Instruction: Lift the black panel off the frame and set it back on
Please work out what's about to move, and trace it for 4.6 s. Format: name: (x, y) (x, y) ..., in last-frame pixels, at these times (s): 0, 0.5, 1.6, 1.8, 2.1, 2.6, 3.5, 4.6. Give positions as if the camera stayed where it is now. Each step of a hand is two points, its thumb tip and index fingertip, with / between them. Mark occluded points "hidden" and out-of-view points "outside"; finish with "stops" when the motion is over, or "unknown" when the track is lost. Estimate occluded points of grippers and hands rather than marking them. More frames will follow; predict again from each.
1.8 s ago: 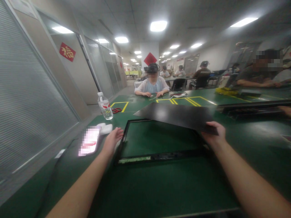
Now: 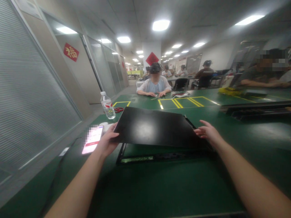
thin black rectangular panel: (156, 127) (157, 129) (158, 130) (159, 130) (159, 130) (160, 132) stops
left hand: (120, 135)/(121, 124) (122, 137)/(123, 127) (126, 139)/(125, 128) (127, 139)/(126, 128) (128, 140)/(126, 129) (128, 142)/(127, 132) (131, 141)/(128, 134) (132, 141)/(130, 132)
right hand: (198, 129)/(199, 121) (199, 129)/(199, 125) (202, 130)/(201, 125) (202, 131)/(202, 125) (202, 131)/(202, 125) (201, 131)/(200, 127) (200, 131)/(198, 129) (200, 132)/(198, 131)

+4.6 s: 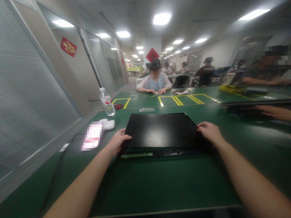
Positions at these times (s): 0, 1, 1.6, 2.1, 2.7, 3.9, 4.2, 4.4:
left hand: (132, 138)/(130, 129) (132, 135)/(130, 130) (132, 138)/(131, 135) (131, 139)/(129, 135) (130, 139)/(129, 136) (129, 152)/(134, 146) stops

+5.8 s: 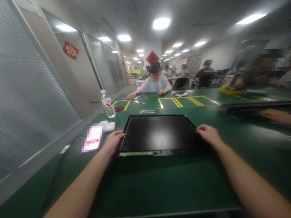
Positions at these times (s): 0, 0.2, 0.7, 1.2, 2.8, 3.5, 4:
thin black rectangular panel: (159, 133) (159, 132) (159, 131) (159, 133) (159, 128) (160, 123) (163, 124)
left hand: (125, 135)/(125, 132) (126, 134)/(124, 129) (129, 132)/(126, 127) (126, 138)/(130, 131) (130, 132)/(130, 123) (124, 128)/(125, 120) (123, 128)/(125, 123)
right hand: (198, 131)/(196, 132) (199, 131)/(196, 132) (199, 131)/(197, 131) (199, 131)/(197, 131) (199, 130)/(198, 128) (200, 124)/(199, 124) (203, 121)/(200, 122)

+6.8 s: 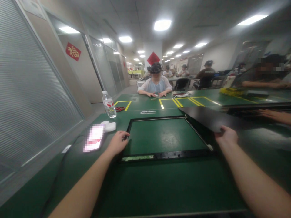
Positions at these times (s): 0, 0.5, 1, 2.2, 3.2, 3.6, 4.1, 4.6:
thin black rectangular panel: (216, 119) (198, 115) hidden (158, 124) (158, 126) stops
left hand: (128, 140)/(130, 137) (129, 136)/(129, 133) (124, 128)/(127, 128) (121, 128)/(122, 122) (126, 132)/(125, 126) (125, 132)/(124, 127) (126, 133)/(125, 127) (127, 134)/(126, 128)
right hand: (219, 127)/(224, 125) (215, 121)/(219, 119) unknown

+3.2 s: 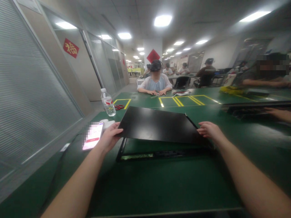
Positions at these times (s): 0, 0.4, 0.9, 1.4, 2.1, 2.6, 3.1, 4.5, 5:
thin black rectangular panel: (158, 125) (158, 125) (158, 126) (159, 127) (160, 127) (161, 127) (161, 130) stops
left hand: (125, 130)/(124, 125) (124, 131)/(123, 125) (125, 131)/(124, 125) (126, 132)/(125, 126) (128, 134)/(126, 127) (128, 135)/(127, 130) (130, 135)/(128, 133) (129, 136)/(129, 129) (129, 136)/(128, 130)
right hand: (200, 128)/(199, 125) (200, 128)/(198, 125) (201, 126)/(199, 124) (202, 124)/(200, 125) (202, 124)/(200, 126) (200, 126)/(199, 128) (200, 127)/(198, 128) (196, 129)/(195, 129) (196, 129)/(195, 129)

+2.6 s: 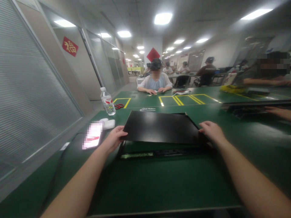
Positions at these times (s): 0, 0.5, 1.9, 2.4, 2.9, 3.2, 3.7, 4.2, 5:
left hand: (128, 134)/(127, 129) (130, 134)/(128, 132) (130, 135)/(129, 128) (130, 135)/(129, 129) (129, 134)/(129, 128) (130, 131)/(128, 128) (131, 132)/(129, 129) (130, 137)/(130, 136) (131, 139)/(130, 137)

